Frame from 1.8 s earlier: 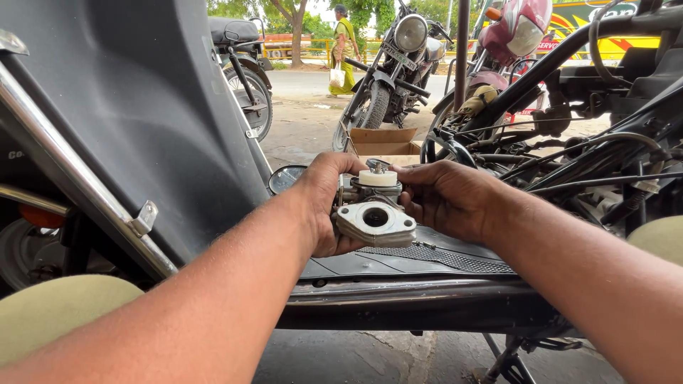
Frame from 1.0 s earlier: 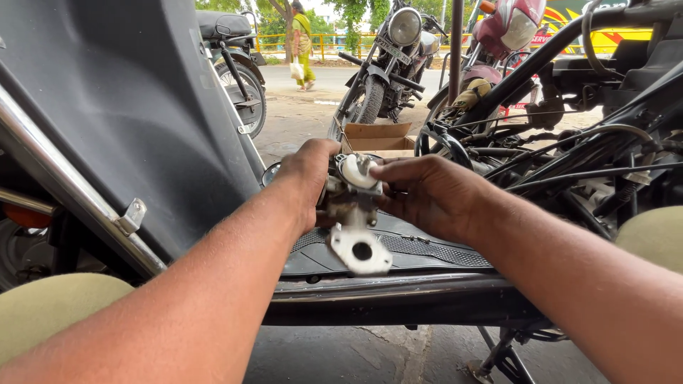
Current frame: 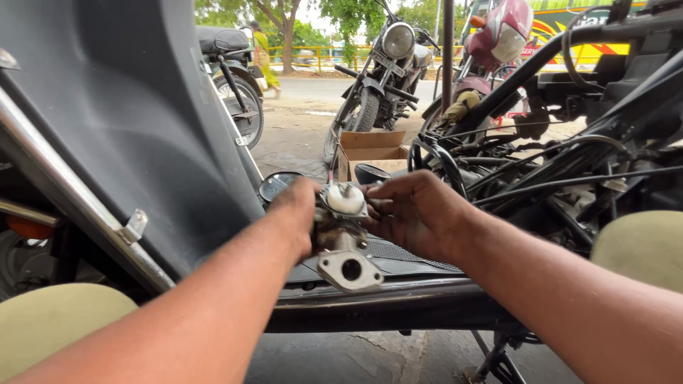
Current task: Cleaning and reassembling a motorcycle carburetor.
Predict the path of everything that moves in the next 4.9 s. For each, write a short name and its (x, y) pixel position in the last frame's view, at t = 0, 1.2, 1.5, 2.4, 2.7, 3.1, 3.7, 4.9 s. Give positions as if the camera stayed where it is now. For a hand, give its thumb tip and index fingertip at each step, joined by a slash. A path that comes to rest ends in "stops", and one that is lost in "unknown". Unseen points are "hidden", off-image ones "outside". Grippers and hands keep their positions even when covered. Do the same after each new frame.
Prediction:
metal carburetor body with white float and intake flange: (341, 227) (348, 223) (356, 207) (366, 207) (366, 209) (356, 208) stops
left hand: (318, 184)/(329, 194) (317, 196)/(339, 208) (322, 195)/(350, 196) (343, 156)/(370, 183) (338, 161)/(366, 182) (324, 175)/(349, 185) (323, 174)/(344, 183) (340, 166)/(362, 179)
right hand: (374, 194)/(358, 189) (369, 192)/(364, 192) (364, 171)/(357, 189) (384, 169)/(368, 180) (380, 163)/(366, 179) (376, 155)/(359, 177) (374, 173)/(372, 178) (376, 177)/(365, 177)

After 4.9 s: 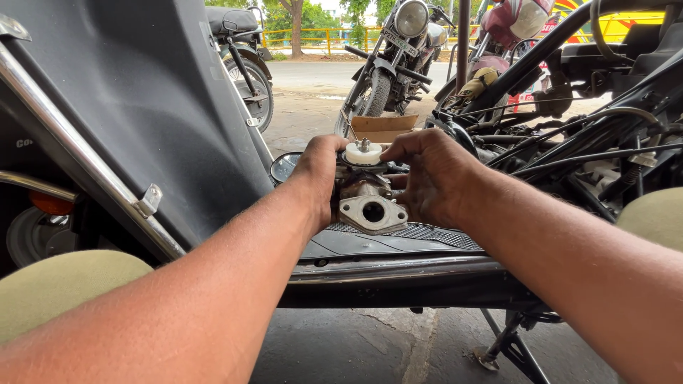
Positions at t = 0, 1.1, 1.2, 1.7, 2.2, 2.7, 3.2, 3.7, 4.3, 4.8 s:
metal carburetor body with white float and intake flange: (364, 187) (377, 128) (386, 105) (411, 9) (436, 36) (433, 4) (426, 7) (343, 157) (398, 251) (403, 230)
left hand: (348, 142)/(370, 155) (401, 102)/(381, 59) (399, 105)/(387, 53) (406, 54)/outside (420, 72)/(441, 15) (420, 49)/outside (422, 57)/outside (315, 115)/(338, 132) (345, 201)/(373, 215) (339, 202)/(367, 205)
right hand: (385, 151)/(373, 152) (428, 118)/(408, 116) (426, 121)/(404, 120) (457, 75)/(409, 82) (476, 68)/(411, 93) (497, 92)/(428, 117) (501, 85)/(437, 107) (446, 167)/(443, 173) (304, 218)/(272, 188) (317, 60)/(311, 57)

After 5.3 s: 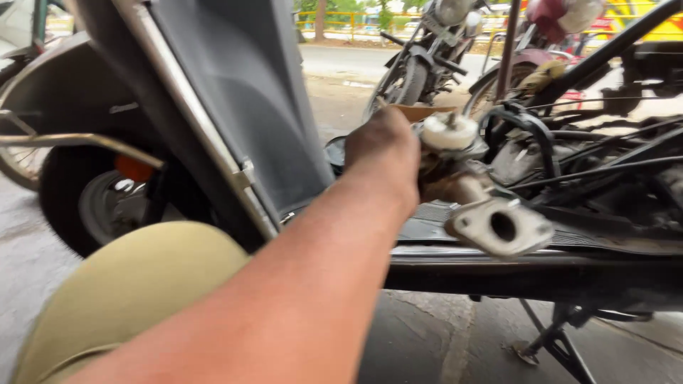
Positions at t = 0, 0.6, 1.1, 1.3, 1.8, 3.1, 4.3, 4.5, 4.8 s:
metal carburetor body with white float and intake flange: (457, 176) (429, 198) (439, 197) (444, 198) (453, 211) (471, 159) (448, 119) (450, 121) (440, 110)
round metal carburetor float bowl: hidden (521, 113) (536, 89) (530, 104) (487, 148) (504, 122) (541, 87) stops
left hand: (371, 165)/(389, 173) (386, 146)/(394, 148) (402, 139)/(416, 145) (405, 145)/(428, 152) (401, 141)/(416, 156) (480, 133)/(469, 141) (460, 81)/(466, 104) (464, 76)/(474, 98) (439, 55)/(470, 96)

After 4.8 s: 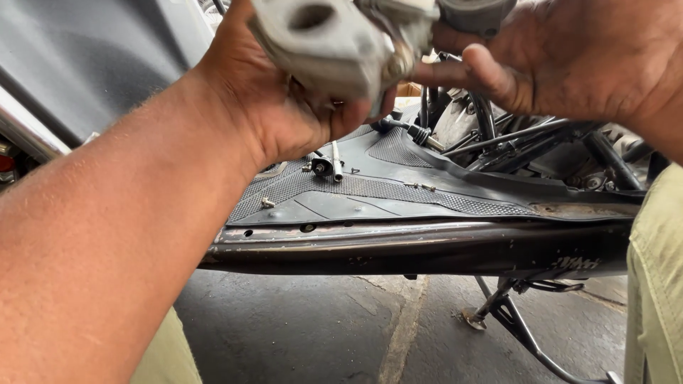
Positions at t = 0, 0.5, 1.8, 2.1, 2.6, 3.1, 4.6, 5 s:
metal carburetor body with white float and intake flange: (347, 43) (346, 34) (356, 37) (369, 31) (367, 38) (370, 52) (414, 65) (428, 101)
round metal carburetor float bowl: (473, 13) hidden (470, 15) (476, 11) (471, 10) (463, 24) hidden hidden
left hand: outside/(384, 23) outside/(385, 33) outside/(376, 34) outside/(382, 33) outside/(378, 39) outside/(386, 49) (402, 5)/(393, 64) (434, 54)/(419, 79)
right hand: outside/(459, 11) outside outside outside/(446, 21) outside outside/(416, 0) (447, 28)/(413, 27) (458, 59)/(430, 48)

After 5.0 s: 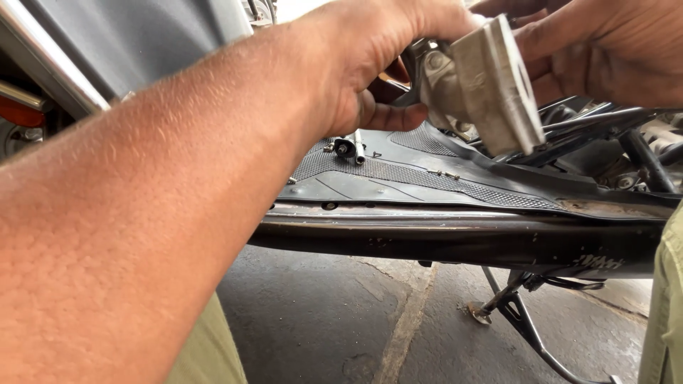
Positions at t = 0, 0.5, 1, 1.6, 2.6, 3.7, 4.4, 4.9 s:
metal carburetor body with white float and intake flange: (470, 85) (431, 41) (441, 45) (437, 36) (479, 44) outside (441, 95) (431, 139)
round metal carburetor float bowl: hidden (488, 23) (494, 22) hidden hidden outside (447, 31) (432, 71)
left hand: (485, 35)/(460, 63) outside/(432, 71) (438, 6)/(446, 71) outside/(416, 15) (303, 130)/(310, 143) outside (453, 2)/(447, 56) (445, 28)/(456, 63)
right hand: (501, 46)/(469, 35) outside/(466, 12) (491, 1)/(456, 17) (475, 13)/outside outside outside outside/(435, 13) (455, 2)/(418, 64)

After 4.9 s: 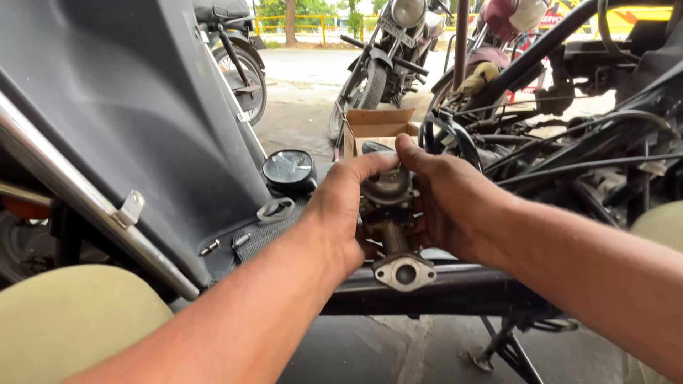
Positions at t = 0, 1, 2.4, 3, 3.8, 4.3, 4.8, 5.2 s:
metal carburetor body with white float and intake flange: (393, 233) (363, 234) (374, 165) (344, 217) (358, 200) (351, 225) (357, 237) (353, 237)
round metal carburetor float bowl: (387, 181) (369, 184) (406, 210) (334, 171) (351, 150) (350, 177) (349, 194) (338, 196)
small metal screw: (411, 233) (411, 233) (411, 233) (405, 233) (388, 208) (373, 186) hidden hidden
left hand: (392, 155)/(405, 173) (375, 162)/(372, 174) (419, 206)/(361, 186) (341, 145)/(336, 169) (345, 123)/(382, 171) (357, 148)/(360, 162) (349, 164)/(355, 174) (338, 167)/(347, 179)
right hand: (398, 136)/(377, 175) (426, 234)/(434, 229) (405, 164)/(406, 176) (407, 237)/(407, 231) (403, 126)/(394, 129) (382, 179)/(376, 177) (367, 192)/(364, 185) (355, 200)/(356, 187)

